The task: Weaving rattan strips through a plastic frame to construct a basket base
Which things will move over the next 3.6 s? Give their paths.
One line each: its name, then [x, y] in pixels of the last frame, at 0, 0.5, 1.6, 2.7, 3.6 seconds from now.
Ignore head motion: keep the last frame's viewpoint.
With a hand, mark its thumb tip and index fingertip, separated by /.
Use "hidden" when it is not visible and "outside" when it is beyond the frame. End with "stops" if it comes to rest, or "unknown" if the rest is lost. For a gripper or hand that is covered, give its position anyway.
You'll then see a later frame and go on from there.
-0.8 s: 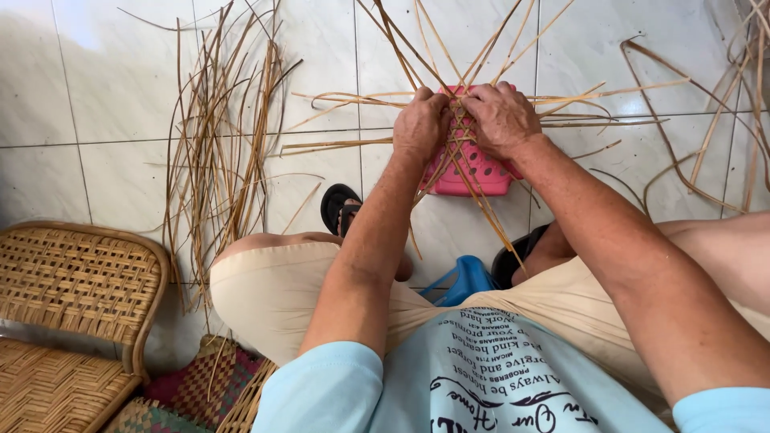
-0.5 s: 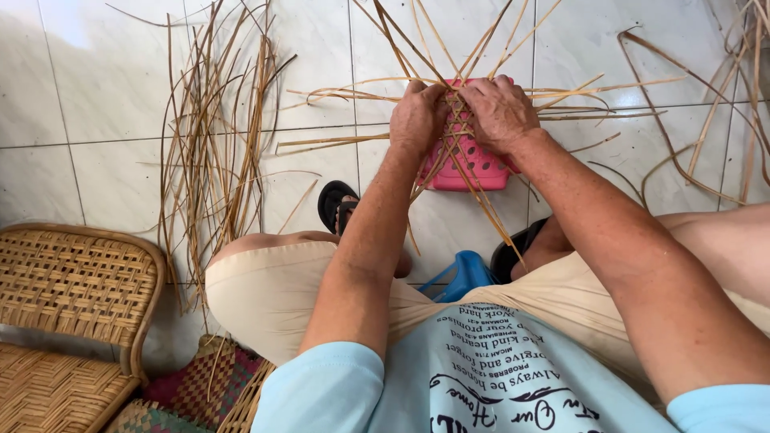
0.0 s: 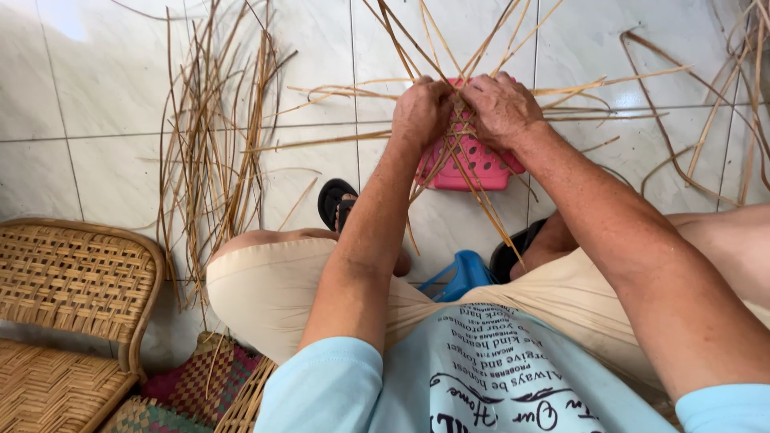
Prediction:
left hand: [453, 94]/[451, 97] [453, 88]/[445, 92] [454, 76]/[447, 79] [456, 55]/[450, 61] [445, 66]/[449, 54]
right hand: [480, 114]/[468, 101] [480, 118]/[459, 88] [480, 113]/[460, 90] [472, 112]/[457, 98] [470, 121]/[451, 92]

